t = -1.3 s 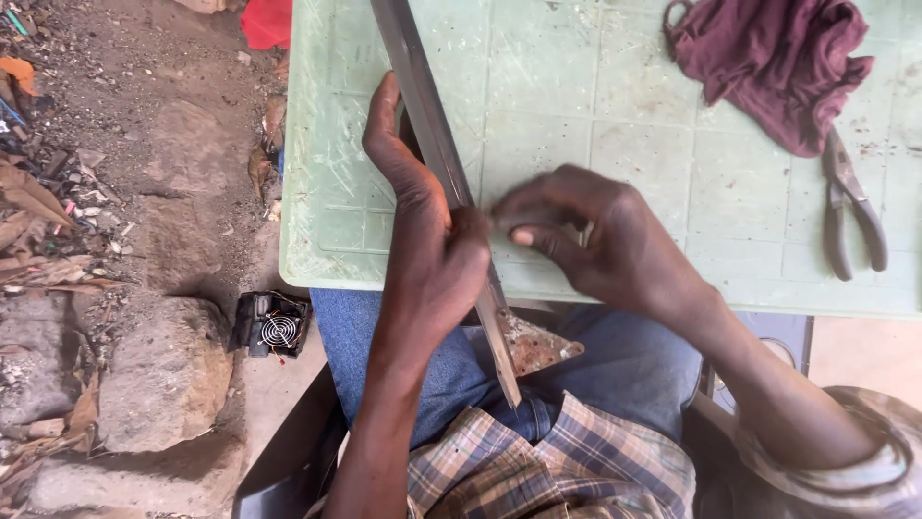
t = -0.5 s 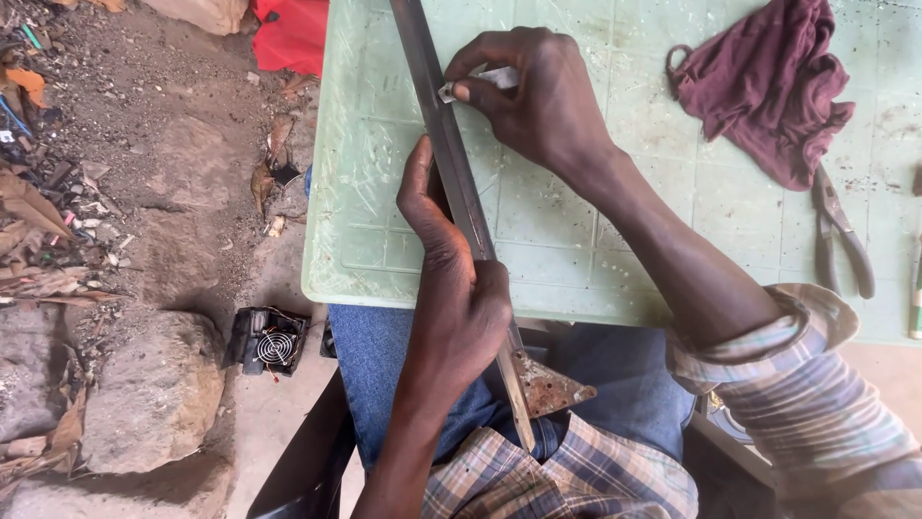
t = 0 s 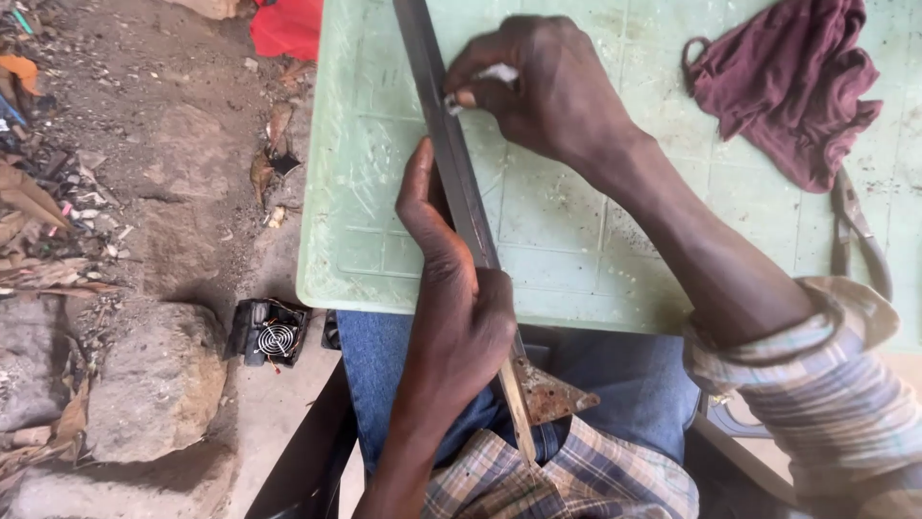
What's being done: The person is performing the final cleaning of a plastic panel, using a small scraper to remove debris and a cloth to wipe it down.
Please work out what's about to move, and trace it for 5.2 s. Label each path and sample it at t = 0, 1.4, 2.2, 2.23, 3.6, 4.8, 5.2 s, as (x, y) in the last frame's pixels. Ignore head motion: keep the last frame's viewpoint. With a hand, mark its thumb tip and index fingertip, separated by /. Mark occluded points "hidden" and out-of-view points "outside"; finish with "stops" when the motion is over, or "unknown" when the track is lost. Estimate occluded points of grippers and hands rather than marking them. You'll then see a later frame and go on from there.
long dark grey slotted panel: (458, 173) (467, 210) (466, 219) stops
left hand: (485, 273)/(417, 144) (478, 282)/(422, 152) (479, 283)/(428, 151) (477, 286)/(426, 150) (474, 285)/(420, 155) stops
right hand: (447, 101)/(441, 90) (491, 212)/(484, 225) (513, 204)/(491, 211) (512, 205)/(492, 212) (519, 208)/(495, 217) (527, 216)/(500, 227) (527, 200)/(498, 212)

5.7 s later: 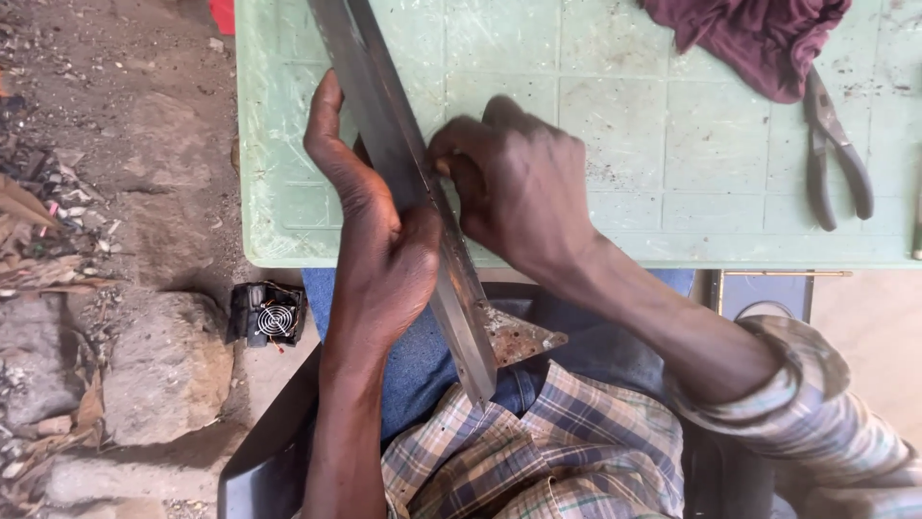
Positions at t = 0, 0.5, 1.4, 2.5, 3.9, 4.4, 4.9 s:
long dark grey slotted panel: (395, 151) (397, 154) (405, 156) (414, 163) (406, 164) (394, 101) outside
small flat metal scraper blade: hidden (457, 196) (480, 255) hidden (582, 210) (711, 131) (696, 137)
left hand: (416, 212)/(337, 76) (415, 220)/(335, 81) (423, 222)/(337, 85) (433, 219)/(351, 86) (430, 209)/(338, 95) (425, 213)/(349, 94) (347, 132)/(242, 12)
right hand: (462, 146)/(445, 159) (478, 170)/(455, 183) (500, 214)/(473, 225) (495, 224)/(483, 232) (576, 212)/(573, 200) (747, 140)/(729, 130) (725, 144)/(717, 131)

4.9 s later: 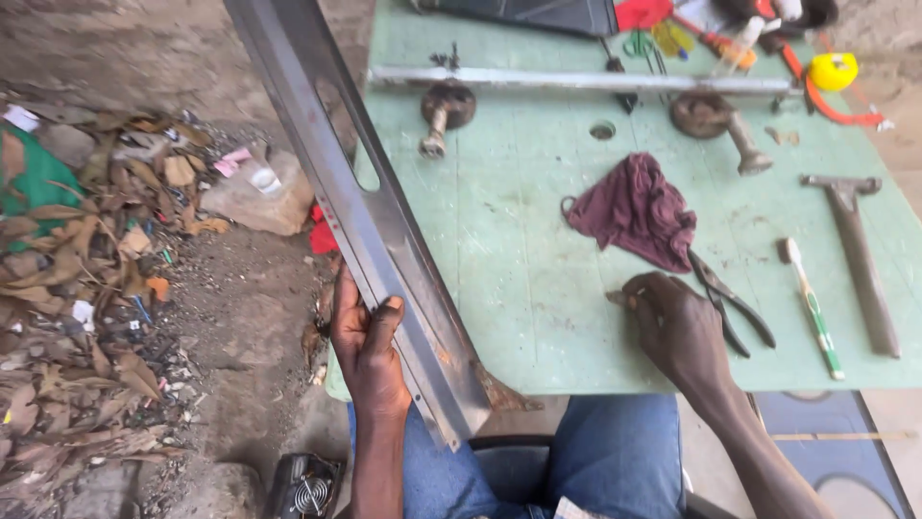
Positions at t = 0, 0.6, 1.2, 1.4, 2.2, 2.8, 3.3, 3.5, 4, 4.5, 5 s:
long dark grey slotted panel: (346, 195) (310, 75) (286, 136) (301, 246) (420, 367) (488, 311) (462, 297) (440, 326) (424, 346) stops
small flat metal scraper blade: (619, 298) (612, 296) (612, 294) hidden hidden (645, 310) stops
maroon cloth: (635, 213) (635, 213) (635, 213) (635, 213) (635, 213) (635, 213) (632, 205) (624, 200) (568, 225) (552, 222) (543, 204)
left hand: (390, 301)/(347, 250) (372, 193)/(388, 193) (383, 211)/(385, 231) (390, 270)/(368, 255) (506, 410)/(516, 393) (520, 348)/(487, 294) (487, 341)/(443, 297) (486, 335)/(457, 292) stops
right hand: (634, 301)/(626, 293) (626, 301)/(616, 294) (620, 295)/(621, 292) (622, 296)/(626, 278) (606, 232)/(593, 255) (578, 197)/(564, 207) (655, 184)/(644, 184) (645, 155)/(653, 153) (492, 230)/(482, 232) (501, 218)/(481, 226) (536, 199)/(525, 193)

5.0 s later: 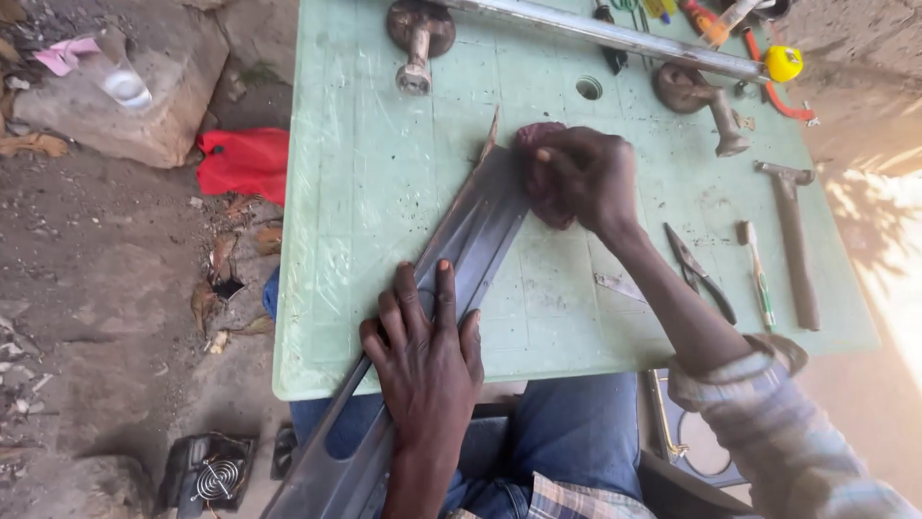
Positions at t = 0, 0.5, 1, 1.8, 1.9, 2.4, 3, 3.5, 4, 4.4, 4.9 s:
long dark grey slotted panel: (411, 332) (420, 330) (424, 333) (437, 314) (430, 314) (445, 309) (455, 314) (459, 342) (529, 341) (455, 308) (390, 401)
maroon cloth: (550, 173) (553, 181) (595, 151) (580, 161) (577, 153) (615, 148) stops
left hand: (477, 316)/(444, 266) (477, 316)/(446, 267) (480, 314)/(449, 267) (484, 315)/(455, 265) (482, 313)/(453, 263) (487, 317)/(462, 266) (480, 356)/(431, 280) (347, 422)/(346, 445) (637, 280)/(691, 224) (560, 282)/(532, 219) (391, 508)/(295, 424)
right hand: (538, 166)/(528, 157) (529, 208)/(508, 213) (588, 119)/(581, 106) (519, 148)/(501, 163) (526, 139)/(507, 155) (718, 153)/(712, 123) (789, 300)/(779, 290) (733, 297)/(726, 317) (703, 234)/(659, 188) (894, 230)/(774, 171) (624, 280)/(604, 270)

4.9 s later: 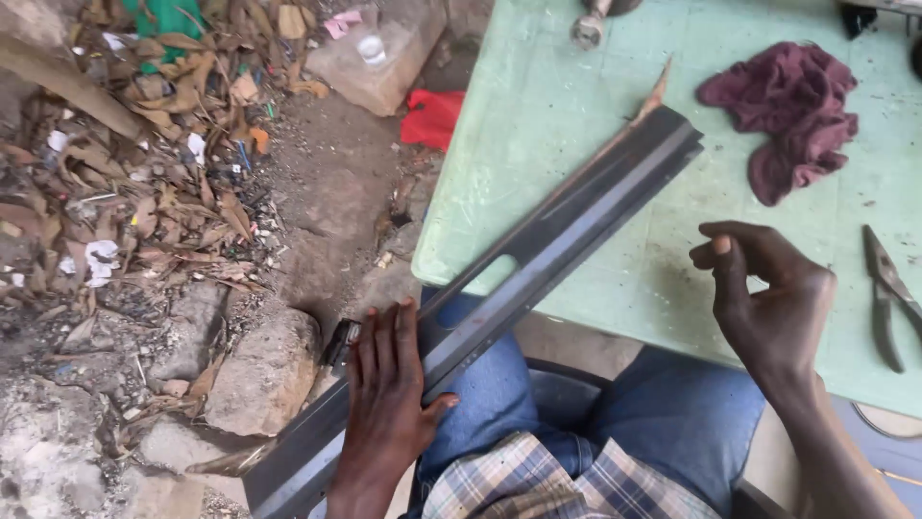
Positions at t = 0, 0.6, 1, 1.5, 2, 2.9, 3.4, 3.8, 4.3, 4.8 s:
long dark grey slotted panel: (487, 317) (529, 290) (585, 260) (581, 248) (505, 126) (606, 251) (615, 247) (615, 222) (633, 211) (645, 212)
maroon cloth: (785, 112) (785, 112) (785, 112) (785, 112) (770, 99) (720, 167) (714, 170) (694, 152) (716, 149) (776, 144)
left hand: (465, 392)/(410, 294) (495, 378)/(463, 284) (473, 324)/(507, 296) (502, 226)/(533, 239) (389, 190)/(436, 144) (589, 318)/(596, 279) (590, 311)/(616, 278) (583, 302)/(588, 241) (598, 295)/(608, 224) (659, 256)/(658, 189)
right hand: (728, 230)/(716, 225) (718, 248)/(710, 235) (720, 246)/(732, 214) (788, 223)/(789, 201) (760, 172)/(762, 169) (596, 230)/(591, 226) (607, 154)/(616, 158) (596, 186)/(589, 199) (598, 223)/(606, 241) (666, 204)/(675, 195)

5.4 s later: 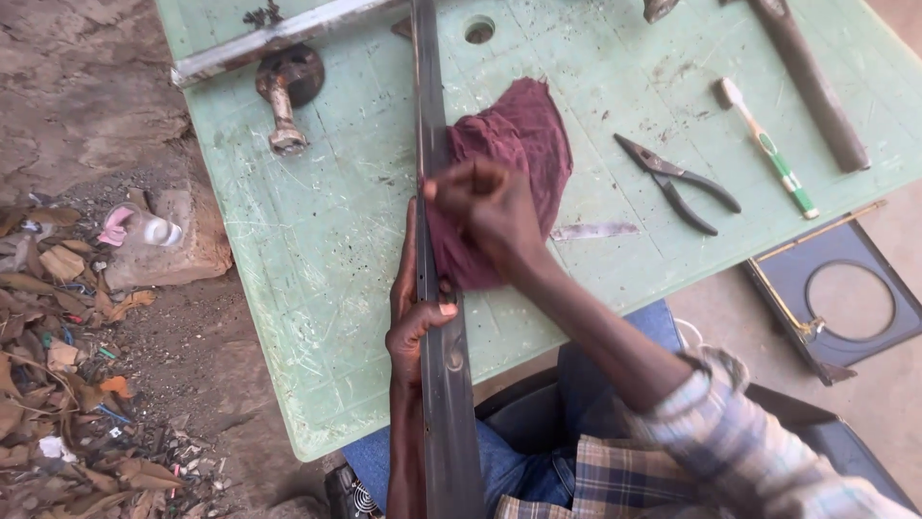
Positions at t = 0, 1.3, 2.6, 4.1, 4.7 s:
long dark grey slotted panel: (438, 259) (444, 268) (282, 341) (454, 286) (405, 218)
small flat metal scraper blade: (594, 231) (570, 253) (647, 248) (623, 230) (656, 251)
maroon cloth: (507, 166) (493, 209) stops
left hand: (456, 309)/(409, 198) (452, 268)/(458, 244) (296, 355)/(256, 339) (542, 285)/(482, 187) (452, 262)/(361, 174)
right hand: (426, 203)/(434, 193) (584, 258)/(585, 242) (651, 225)/(650, 198) (634, 242)/(632, 225) (485, 315)/(490, 262)

